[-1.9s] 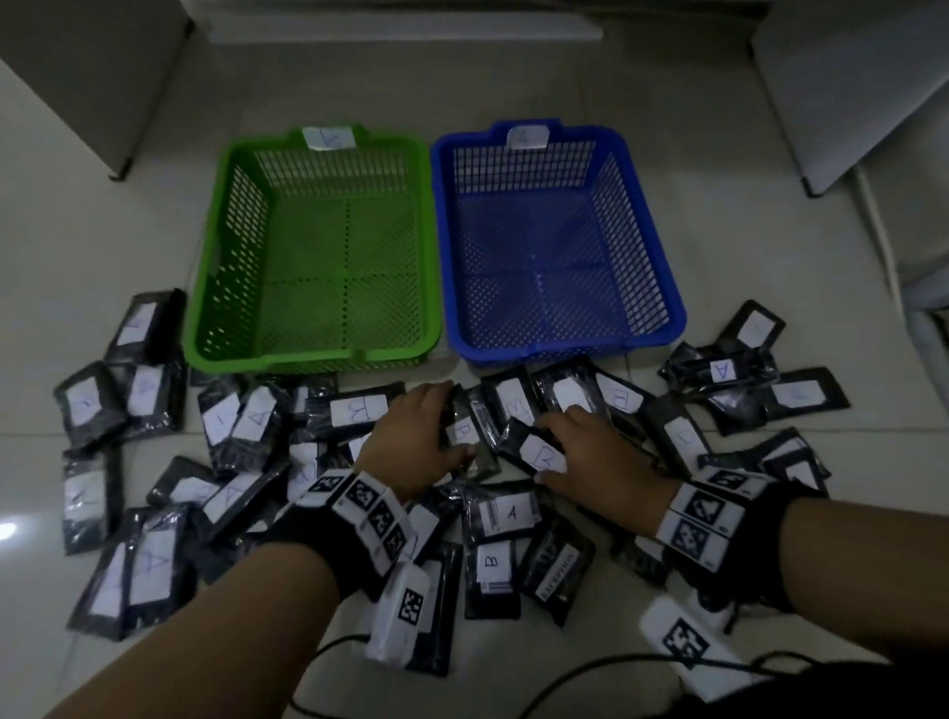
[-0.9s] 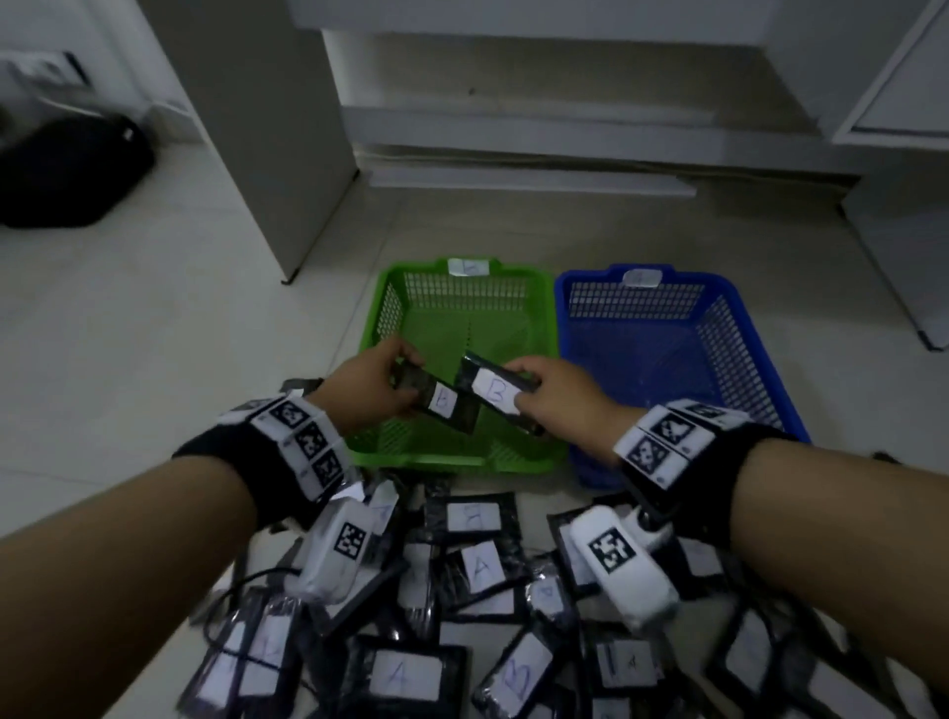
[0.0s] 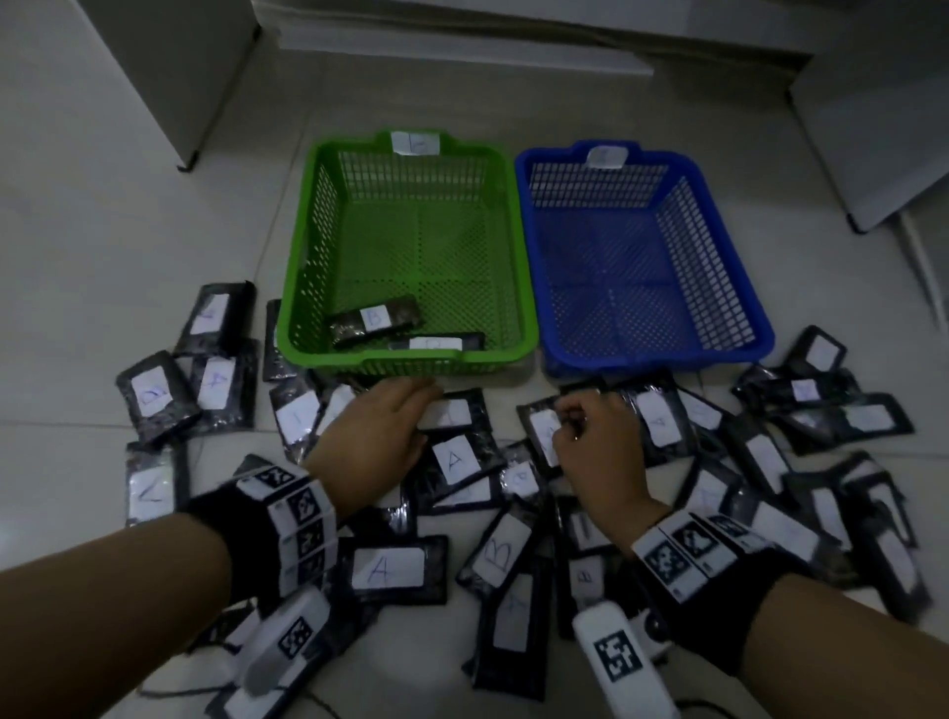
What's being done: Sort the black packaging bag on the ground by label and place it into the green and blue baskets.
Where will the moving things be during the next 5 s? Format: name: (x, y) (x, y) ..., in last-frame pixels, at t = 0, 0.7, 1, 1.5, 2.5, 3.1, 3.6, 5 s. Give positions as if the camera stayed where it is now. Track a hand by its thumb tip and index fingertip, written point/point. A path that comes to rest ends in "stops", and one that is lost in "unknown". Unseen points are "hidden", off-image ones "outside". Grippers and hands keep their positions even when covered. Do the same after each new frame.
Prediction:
black bag labelled B: (449, 412) (453, 423) (390, 321) (370, 321) stops
black bag labelled B: (546, 434) (528, 428) (488, 378) (449, 336) (463, 338) stops
black bag labelled A: (338, 408) (338, 408) (338, 408) (338, 408) (345, 413) (548, 307) (592, 321) (576, 317)
black bag labelled A: (455, 460) (455, 460) (455, 460) (455, 460) (451, 476) (661, 283) (660, 326) hidden
black bag labelled B: (629, 407) (629, 407) (629, 407) (629, 407) (629, 407) (629, 407) (629, 407) (495, 272)
black bag labelled A: (657, 418) (657, 418) (657, 418) (657, 418) (657, 418) (657, 418) (657, 418) (644, 296)
left hand: (418, 443)/(432, 397) (434, 438)/(442, 407) (377, 332)/(364, 287) (340, 312)/(361, 292) (353, 446)/(323, 430) (542, 318)/(528, 293) (587, 330)/(584, 304) (491, 289)/(454, 257)
right hand: (569, 433)/(563, 412) (542, 444)/(565, 427) (504, 363)/(508, 349) (483, 321)/(456, 306) (457, 474)/(462, 450) (685, 272)/(676, 267) (710, 329)/(691, 310) (670, 300)/(681, 284)

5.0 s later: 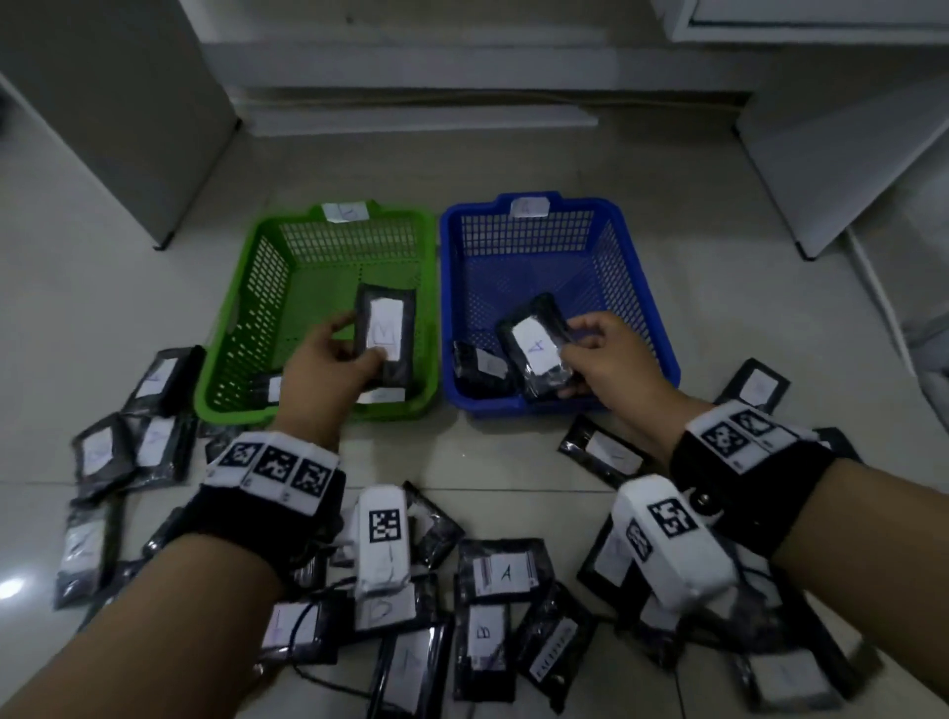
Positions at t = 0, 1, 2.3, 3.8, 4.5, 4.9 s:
black bag labelled B: (385, 332) (388, 370) hidden hidden hidden hidden
black bag labelled A: (537, 345) (538, 370) hidden hidden hidden hidden
small black bag labelled B: (432, 523) (422, 522) (379, 358) hidden hidden hidden
black bag labelled A: (504, 571) (500, 570) (527, 352) hidden (532, 364) (532, 364)
black bag labelled B: hidden hidden hidden (327, 366) (296, 374) (296, 374)
black bag labelled B: (485, 642) (485, 642) (485, 642) (403, 366) (342, 368) (342, 368)
left hand: (377, 349)/(349, 320) (405, 526)/(383, 485) (372, 365)/(352, 342) (308, 389)/(285, 357) (245, 501)/(252, 486) (291, 670)/(288, 580)
right hand: (557, 349)/(567, 333) (500, 565)/(491, 526) (536, 356)/(553, 337) (410, 361)/(413, 334) (360, 416)/(337, 401) (383, 619)/(372, 575)

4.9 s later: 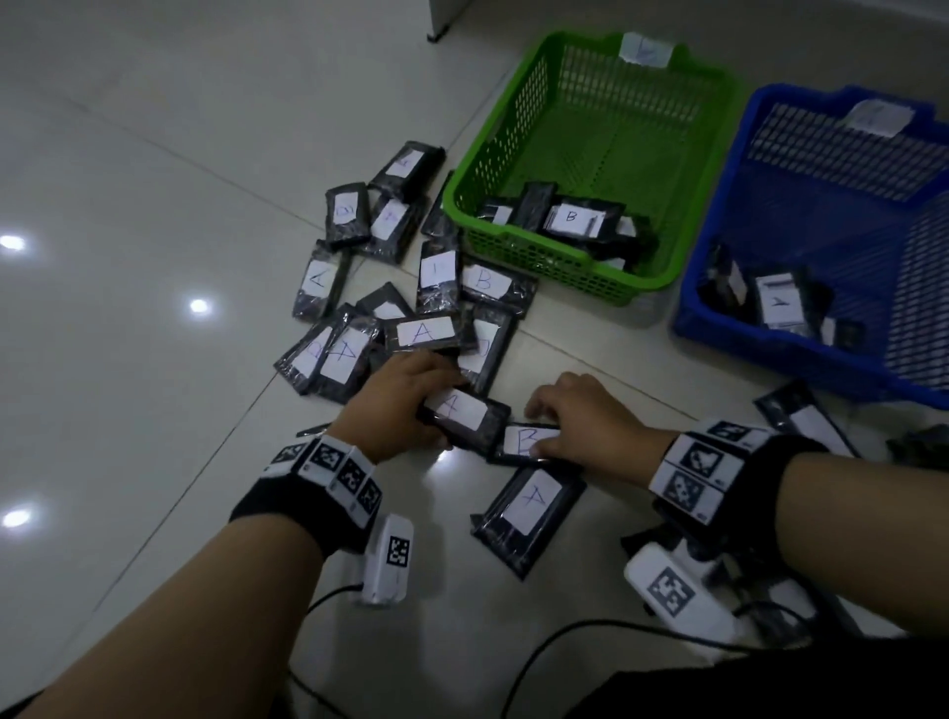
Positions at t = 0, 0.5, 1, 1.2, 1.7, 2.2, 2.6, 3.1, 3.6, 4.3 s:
black bag labelled A: (463, 412) (520, 290) (605, 236) (726, 258) (819, 312) (800, 320) stops
black bag labelled B: (531, 442) (600, 298) (602, 281) (603, 275) (604, 258) (604, 258) (604, 258) (604, 258) hidden hidden
black bag labelled B: (808, 420) (808, 420) (808, 420) (808, 420) (808, 420) (828, 456) (835, 468) (812, 295) (645, 191) (625, 221)
black bag with small A label: hidden hidden hidden hidden hidden (928, 477) (939, 495) (894, 301) (871, 341) (871, 341)
left hand: (446, 451)/(464, 385) (517, 326)/(516, 263) (605, 275)/(593, 211) (722, 298)/(720, 233) (854, 330)/(853, 300) (809, 465)/(854, 431) (838, 512)/(845, 444) (803, 334)/(821, 243) (655, 238)/(629, 185) (567, 279)/(581, 253)
right hand: (530, 456)/(529, 418) (598, 284)/(605, 261) (715, 230)/(696, 210) (834, 314)/(827, 305) outside outside outside (898, 329)/outside (772, 331)/(775, 323) (674, 350)/(649, 327)

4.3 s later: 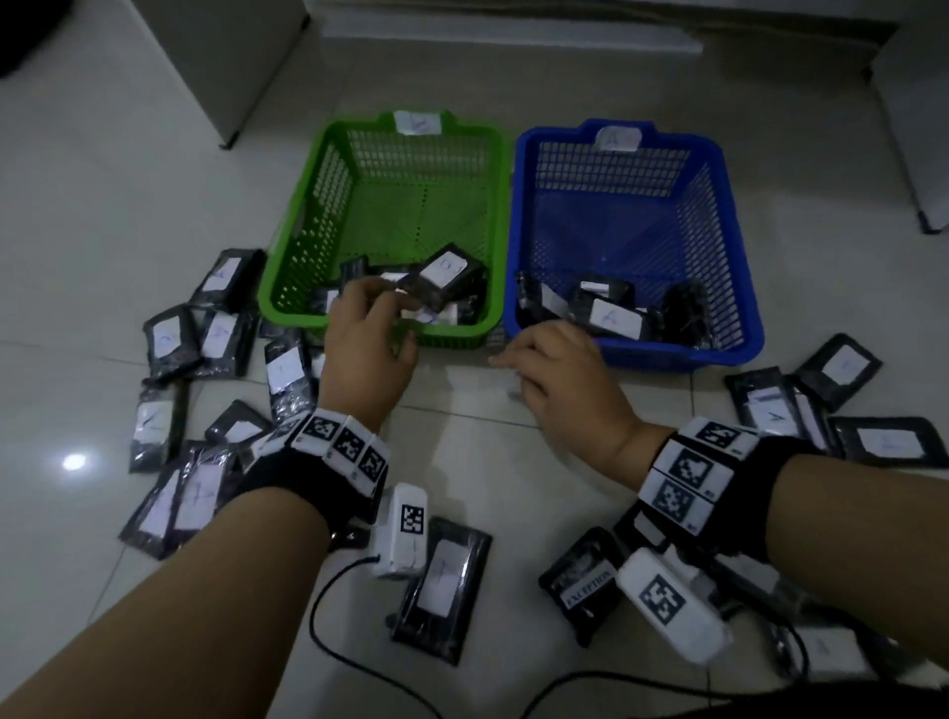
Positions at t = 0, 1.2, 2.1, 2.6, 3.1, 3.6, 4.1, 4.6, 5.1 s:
black bag labelled A: hidden (280, 438) (577, 264) hidden hidden hidden hidden hidden hidden
large black bag labelled A: (442, 583) (374, 422) (642, 270) (645, 283) stops
black bag labelled B: (665, 511) (665, 511) (665, 511) (665, 511) (662, 515) (642, 405) (406, 257) (345, 269) (340, 253)
black bag labelled B: (742, 481) (742, 481) (742, 481) (742, 481) (710, 485) (705, 379) (484, 253) (422, 285) (462, 255)
left hand: (401, 346)/(405, 318) (307, 458)/(265, 412) (585, 304)/(567, 243) (630, 325)/(640, 297) (671, 537)/(665, 466) (657, 398)/(653, 386) (413, 268)/(376, 233) (313, 291)/(314, 273) (276, 380)/(248, 329)
right hand: (518, 382)/(488, 368) (375, 414)/(383, 392) (660, 283)/(655, 266) (762, 353)/(739, 335) (730, 508)/(725, 464) (728, 389)/(745, 371) (517, 271)/(515, 247) (414, 275)/(404, 256) (338, 413)/(377, 398)

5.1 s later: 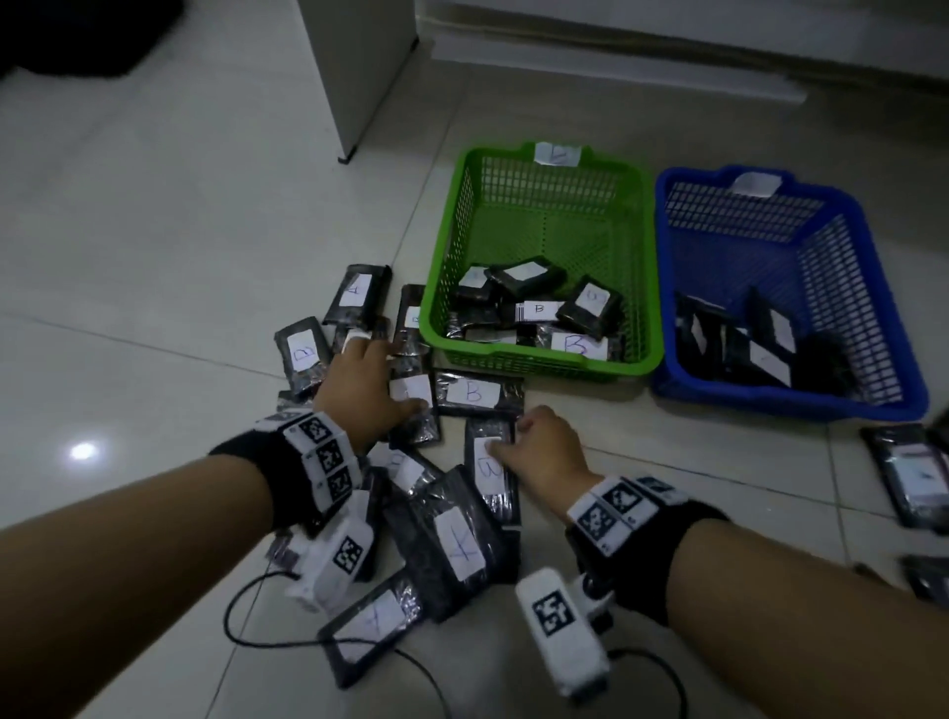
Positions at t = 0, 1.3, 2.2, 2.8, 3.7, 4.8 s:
black bag with white label: (411, 397) (519, 288) (743, 316) (743, 316) (743, 316) hidden
black bag labelled B: (491, 463) (556, 306) (541, 307) stops
shiny black bag labelled A: (910, 473) (910, 473) (930, 490) (944, 502) outside (763, 314)
left hand: (423, 405)/(391, 350) (537, 304)/(522, 251) (733, 363)/(739, 343) outside outside (905, 368)/(915, 359)
right hand: (486, 444)/(517, 429) (602, 329)/(596, 312) (882, 499)/(883, 416) outside outside outside

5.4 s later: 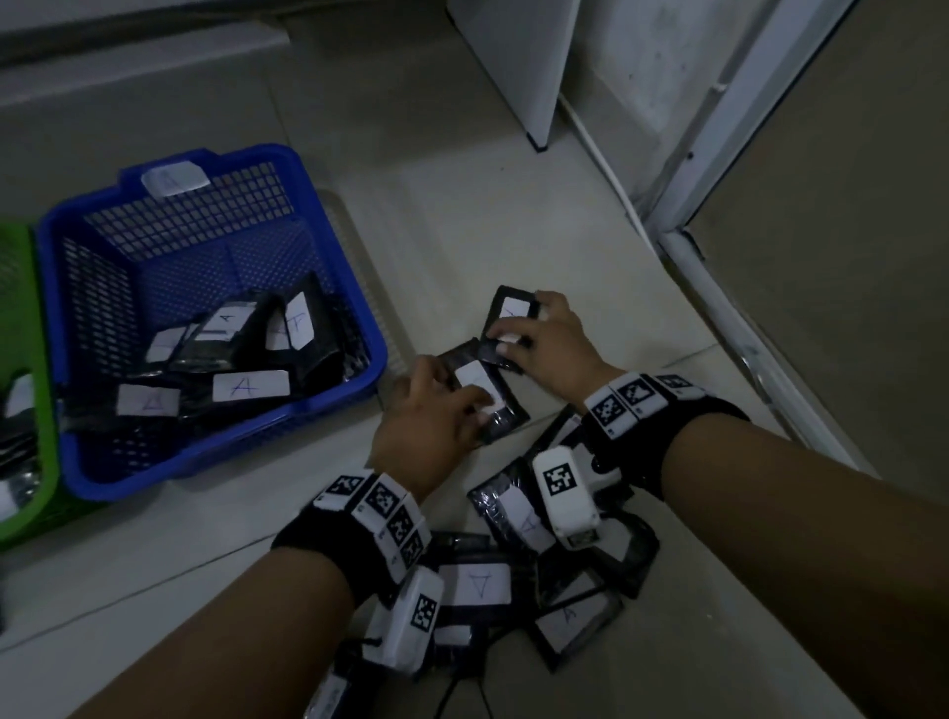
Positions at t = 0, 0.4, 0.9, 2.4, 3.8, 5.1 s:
black bag with white label: (483, 388) (474, 412) (289, 489) outside stops
black bag labelled A: (512, 320) (505, 336) (321, 348) (99, 441) hidden hidden
black bag labelled A: (476, 584) (476, 584) (476, 584) (476, 584) (114, 423) (123, 415)
small black bag with white label: (452, 643) (452, 643) (452, 643) (452, 643) outside outside
black bag labelled A: (516, 508) (516, 508) hidden hidden hidden (450, 596)
left hand: (483, 420)/(484, 403) (483, 416)/(440, 384) (277, 470)/(279, 444) (105, 589)/(106, 560) outside (435, 602)/(426, 544)
right hand: (501, 354)/(493, 341) (493, 375)/(494, 354) (340, 370)/(334, 358) (299, 526)/(266, 504) (139, 430)/(126, 358) (509, 538)/(524, 492)

